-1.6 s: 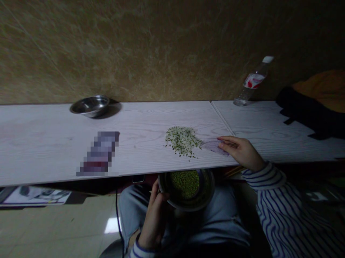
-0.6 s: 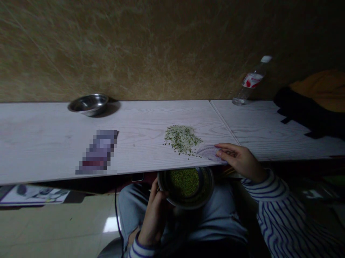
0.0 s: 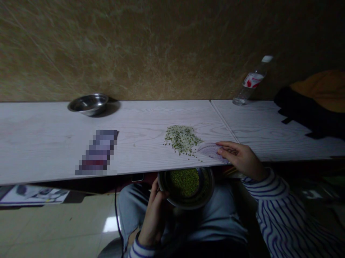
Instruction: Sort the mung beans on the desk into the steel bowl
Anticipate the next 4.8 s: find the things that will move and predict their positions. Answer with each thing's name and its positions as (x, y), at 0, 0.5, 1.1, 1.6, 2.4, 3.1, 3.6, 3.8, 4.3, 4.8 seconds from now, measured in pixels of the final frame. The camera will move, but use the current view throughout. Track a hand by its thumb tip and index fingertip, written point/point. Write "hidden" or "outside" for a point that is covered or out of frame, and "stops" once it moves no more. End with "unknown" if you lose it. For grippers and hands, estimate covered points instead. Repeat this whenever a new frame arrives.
clear plastic protractor: (212, 150) (211, 150) (210, 149) (208, 149) (208, 150) (207, 151) (205, 150) (204, 150) (203, 151) (199, 151)
right hand: (217, 150)/(214, 145) (216, 150)/(213, 144) (216, 149)/(213, 144) (214, 148)/(211, 144) (215, 151)/(211, 146) (213, 150)/(209, 146) (210, 150)/(206, 146) (208, 150)/(204, 146) (206, 150)/(202, 145) (204, 150)/(198, 145)

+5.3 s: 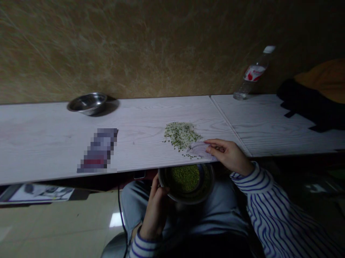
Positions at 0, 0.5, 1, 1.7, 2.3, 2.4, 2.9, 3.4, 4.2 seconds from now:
steel bowl of mung beans: (187, 183) (187, 184) (184, 183) (181, 183) (177, 183) stops
clear plastic protractor: (201, 149) (196, 154) (197, 148) (187, 151) (193, 148) (194, 147) (198, 138) (184, 141) (200, 147)
left hand: (168, 185)/(165, 169) (168, 186)/(164, 169) (166, 186)/(162, 169) (162, 184)/(159, 168) (158, 186)/(156, 169) stops
right hand: (206, 148)/(202, 143) (201, 154)/(196, 148) (201, 147)/(198, 141) (192, 150)/(188, 144) (198, 147)/(194, 141) (200, 147)/(195, 140) (202, 138)/(199, 132) (190, 140)/(186, 135) (203, 145)/(199, 140)

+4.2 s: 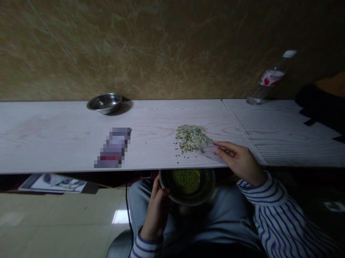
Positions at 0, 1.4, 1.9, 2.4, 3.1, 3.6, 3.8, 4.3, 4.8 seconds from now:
clear plastic protractor: (212, 151) (197, 149) (199, 150) (197, 151) (193, 150) (199, 144) (194, 145) (197, 150) (195, 147)
right hand: (215, 150)/(211, 144) (203, 149)/(198, 143) (206, 150)/(202, 145) (203, 150)/(198, 144) (198, 150)/(194, 144) (205, 146)/(201, 139) (200, 146)/(196, 140) (203, 150)/(199, 144) (200, 147)/(196, 141)

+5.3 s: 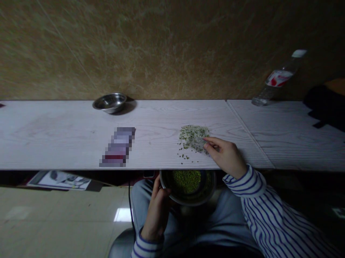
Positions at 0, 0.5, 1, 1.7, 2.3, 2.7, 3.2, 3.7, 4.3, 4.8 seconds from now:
clear plastic protractor: (201, 144) (202, 146) (200, 150) (199, 146) (197, 149) (198, 149) (200, 145) (194, 142) (194, 142) (189, 142)
right hand: (206, 145)/(201, 139) (207, 146)/(203, 140) (205, 150)/(202, 143) (204, 147)/(200, 141) (203, 149)/(198, 143) (204, 149)/(200, 143) (205, 145)/(201, 139) (199, 143)/(195, 137) (199, 142)/(195, 135) (196, 142)/(191, 136)

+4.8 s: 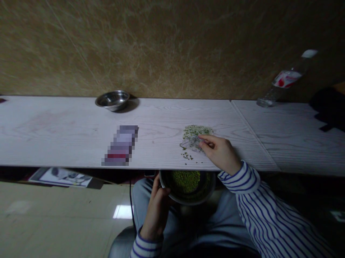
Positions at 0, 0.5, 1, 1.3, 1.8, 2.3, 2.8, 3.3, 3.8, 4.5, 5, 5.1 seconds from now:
steel bowl of mung beans: (187, 186) (187, 186) (188, 186) (187, 187) (185, 186) (185, 186) (184, 186) (183, 186) (182, 186) (177, 187) stops
clear plastic protractor: (194, 143) (198, 147) (200, 147) (202, 145) (197, 143) (198, 141) (194, 140) (191, 140) (196, 142) (191, 138) (178, 142) (178, 143)
left hand: (169, 187)/(165, 170) (169, 187)/(165, 170) (169, 187)/(166, 169) (169, 187)/(165, 169) (168, 187)/(163, 169) (167, 187)/(163, 169) (166, 187)/(162, 169) (165, 187)/(161, 170) (163, 187)/(160, 169) (158, 188)/(155, 170) stops
right hand: (201, 142)/(196, 137) (204, 146)/(200, 139) (205, 147)/(201, 141) (207, 146)/(204, 139) (202, 144)/(199, 138) (203, 141)/(200, 135) (199, 138)/(195, 133) (196, 139)/(192, 134) (200, 142)/(196, 136) (195, 138)/(191, 132) (184, 140)/(178, 136) (183, 141)/(177, 138)

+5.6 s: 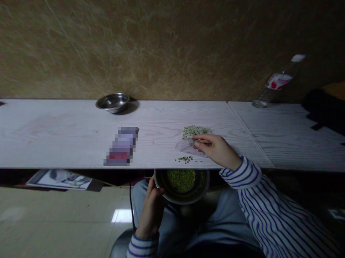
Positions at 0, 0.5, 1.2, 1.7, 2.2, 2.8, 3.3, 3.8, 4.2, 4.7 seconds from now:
steel bowl of mung beans: (182, 186) (190, 186) (186, 187) (182, 189) (183, 196) (193, 194) (198, 193) (199, 189) (202, 189) (202, 191)
clear plastic protractor: (189, 146) (197, 154) (194, 152) (183, 158) (200, 156) (233, 153) (216, 152) (205, 135) (212, 123) (211, 131)
pile of mung beans and rice: (197, 133) (197, 133) (197, 133) (197, 133) (197, 133) (197, 133) (203, 135) (197, 133) (199, 136) (199, 136)
left hand: (163, 187)/(160, 169) (171, 187)/(169, 171) (167, 189)/(163, 172) (162, 194)/(159, 173) (166, 201)/(162, 182) (176, 196)/(170, 180) (179, 194)/(174, 176) (181, 187)/(176, 172) (183, 188)/(180, 172) (184, 191)/(179, 174)
right hand: (195, 144)/(189, 139) (204, 155)/(199, 148) (199, 152)/(195, 144) (188, 156)/(181, 152) (208, 155)/(202, 147) (239, 154)/(235, 147) (222, 149)/(215, 147) (211, 134)/(205, 132) (217, 122)/(213, 119) (215, 129)/(211, 126)

